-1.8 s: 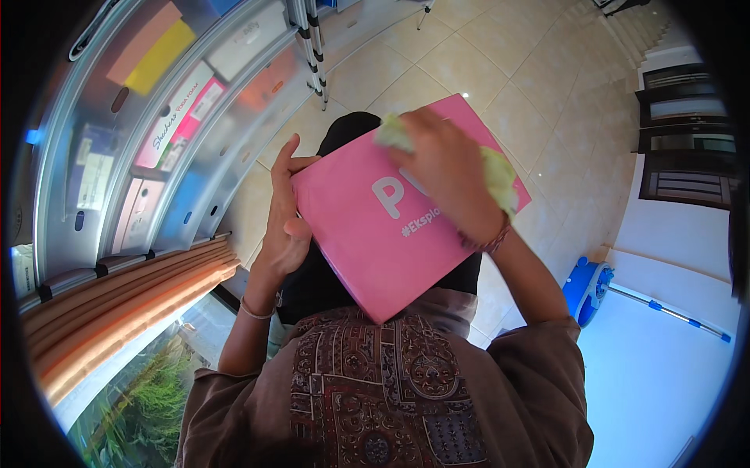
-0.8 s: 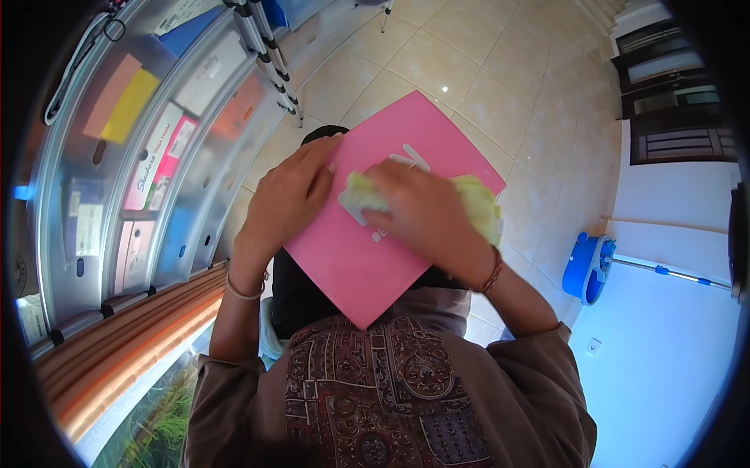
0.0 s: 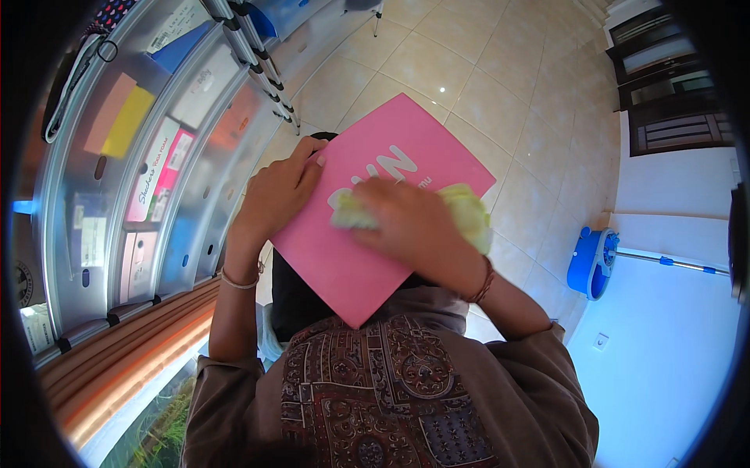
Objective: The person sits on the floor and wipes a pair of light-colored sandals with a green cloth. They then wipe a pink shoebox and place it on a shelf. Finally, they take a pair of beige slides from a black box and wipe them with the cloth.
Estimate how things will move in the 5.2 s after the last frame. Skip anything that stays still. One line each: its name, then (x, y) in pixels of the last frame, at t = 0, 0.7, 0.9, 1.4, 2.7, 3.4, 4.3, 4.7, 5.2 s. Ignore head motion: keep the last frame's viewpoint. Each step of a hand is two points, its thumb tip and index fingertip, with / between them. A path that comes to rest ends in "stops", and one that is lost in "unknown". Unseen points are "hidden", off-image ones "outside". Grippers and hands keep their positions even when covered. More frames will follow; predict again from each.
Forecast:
light green cloth: (463, 214) (427, 144) (420, 142) (441, 158) (408, 202) (402, 210) (430, 248) (408, 290) (490, 170)
left hand: (319, 163)/(319, 145) (323, 157)/(332, 141) (321, 156)/(331, 142) (308, 139)/(323, 141) (331, 150)/(328, 140) (335, 152)/(333, 142) (333, 151)/(339, 141) (352, 169)/(351, 140) (352, 168)/(349, 137)
right hand: (355, 229)/(363, 195) (423, 156)/(437, 142) (416, 151)/(429, 136) (336, 161)/(347, 140) (307, 244)/(308, 218) (309, 267)/(299, 241) (372, 341)/(361, 314) (403, 309)/(409, 276) (477, 177)/(495, 169)

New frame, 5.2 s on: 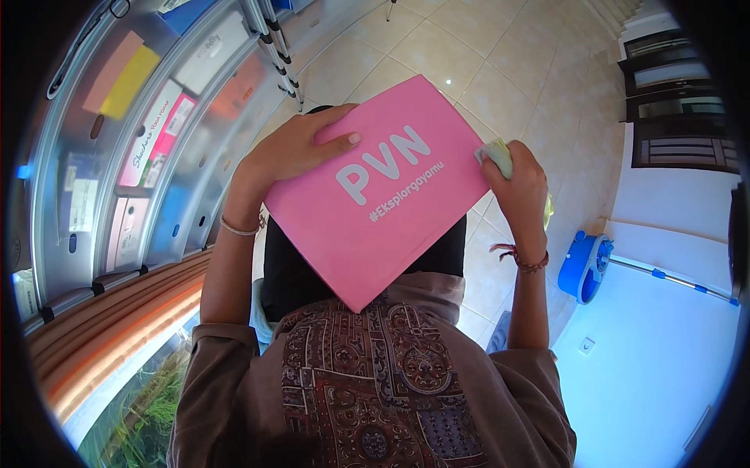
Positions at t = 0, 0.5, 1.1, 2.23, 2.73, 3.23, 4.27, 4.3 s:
light green cloth: (497, 157) (449, 181) (480, 114) (491, 174) (494, 132) (487, 107) (479, 255) (472, 255)
left hand: (357, 140)/(356, 110) (342, 124)/(350, 111) (340, 117)/(348, 115) (341, 120)/(340, 101) (337, 117)/(334, 97) (340, 119)/(343, 119) (350, 125)/(353, 121) (350, 125)/(353, 121)
right hand: (483, 162)/(502, 156) (340, 184)/(350, 148) (390, 86)/(409, 77) (387, 175)/(399, 149) (397, 109)/(411, 90) (397, 84)/(407, 67) (386, 257)/(396, 217) (379, 266)/(386, 225)

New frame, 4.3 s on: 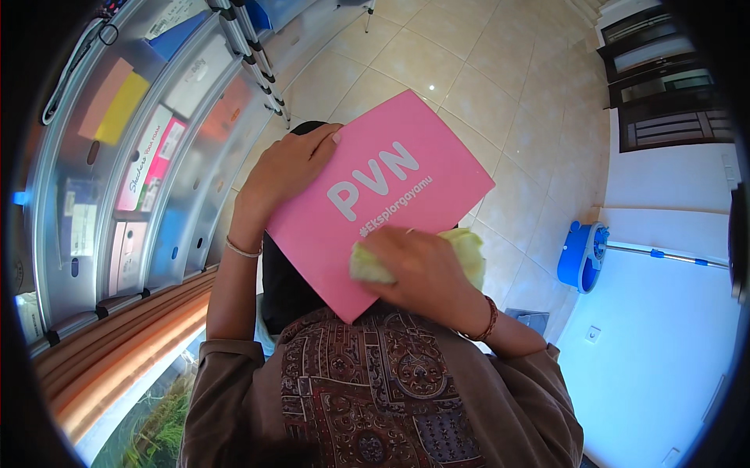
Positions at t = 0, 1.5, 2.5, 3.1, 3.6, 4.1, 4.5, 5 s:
light green cloth: (463, 252) (384, 182) (432, 234) (449, 239) (483, 165) (450, 216) (415, 123) (448, 115)
left hand: (335, 138)/(338, 134) (288, 134)/(312, 158) (309, 148)/(323, 158) (323, 265)/(321, 141) (321, 259)/(324, 139) (319, 260)/(320, 139) stops
right hand: (374, 270)/(377, 230) (279, 225)/(272, 195) (348, 308)/(325, 276) (367, 313)/(348, 280) (469, 181)/(479, 162) (350, 249)/(342, 211) (405, 136)/(417, 119) (357, 107)/(366, 89)

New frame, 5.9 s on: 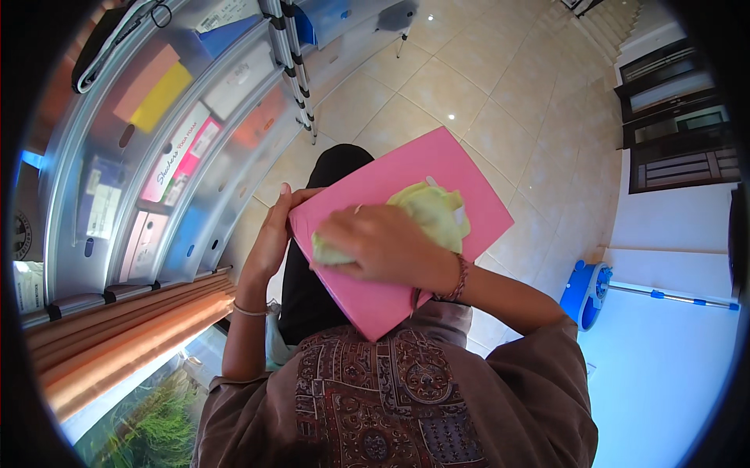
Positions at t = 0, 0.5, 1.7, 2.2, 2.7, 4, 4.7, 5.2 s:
pink PVN shoebox: (400, 228) (406, 228) (432, 211) (445, 226) (436, 222) (447, 228) (455, 232) (452, 224)
light green cloth: (429, 214) (449, 253) (543, 212) (568, 224) (529, 232) (512, 253) (548, 197) (474, 231)
left hand: (290, 184)/(325, 192) (325, 196)/(333, 200) (364, 285)/(357, 178) (404, 321)/(343, 207) (404, 311)/(308, 207) (406, 314)/(367, 234) (407, 316)/(377, 233) (406, 310)/(369, 226)
right hand: (325, 264)/(334, 234) (377, 348)/(390, 323) (550, 187)/(547, 186) (472, 173)/(494, 161) (406, 199)/(437, 187) (425, 297)/(439, 276) (530, 188)/(546, 194) (456, 228)/(480, 217)

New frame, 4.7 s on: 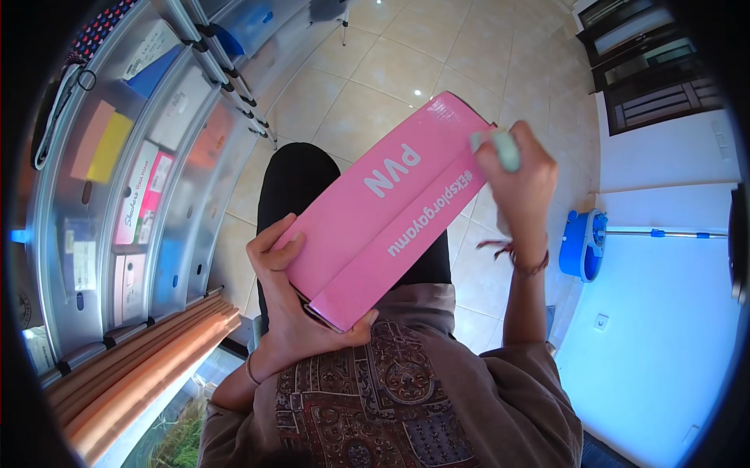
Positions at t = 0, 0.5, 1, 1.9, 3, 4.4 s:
pink PVN shoebox: (393, 211) (389, 203) (377, 207) (377, 203) (383, 205) (404, 152)
light green cloth: (502, 150) (413, 205) (442, 122) (351, 291) (412, 236) (522, 95)
left hand: (365, 308)/(301, 230) (363, 302)/(295, 225) (363, 302)/(296, 226) (380, 309)/(267, 220) (367, 303)/(266, 216) (361, 273)/(324, 113)
right hand: (478, 144)/(499, 147) (392, 205)/(416, 188) (421, 130)/(442, 112) (315, 313)/(339, 275) (395, 240)/(417, 219) (532, 77)/(533, 79)

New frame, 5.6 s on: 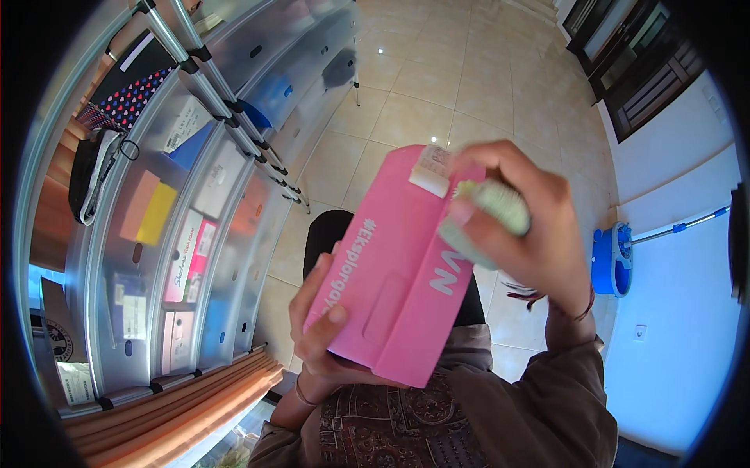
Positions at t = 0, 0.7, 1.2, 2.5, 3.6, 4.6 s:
pink PVN shoebox: (395, 264) (436, 260) (440, 255) (379, 272) (290, 270) (281, 291)
light green cloth: (486, 219) (481, 271) (520, 247) (501, 165) (322, 141) (361, 222)
left hand: (423, 368)/(341, 301) (448, 372)/(425, 231) (442, 377)/(432, 241) (383, 380)/(357, 263) (291, 389)/(200, 233) (207, 344)/(205, 305)
right hand: (445, 221)/(447, 187) (451, 286)/(445, 251) (494, 229)/(492, 198) (376, 202)/(381, 169) (295, 106)/(318, 114) (342, 223)/(358, 213)

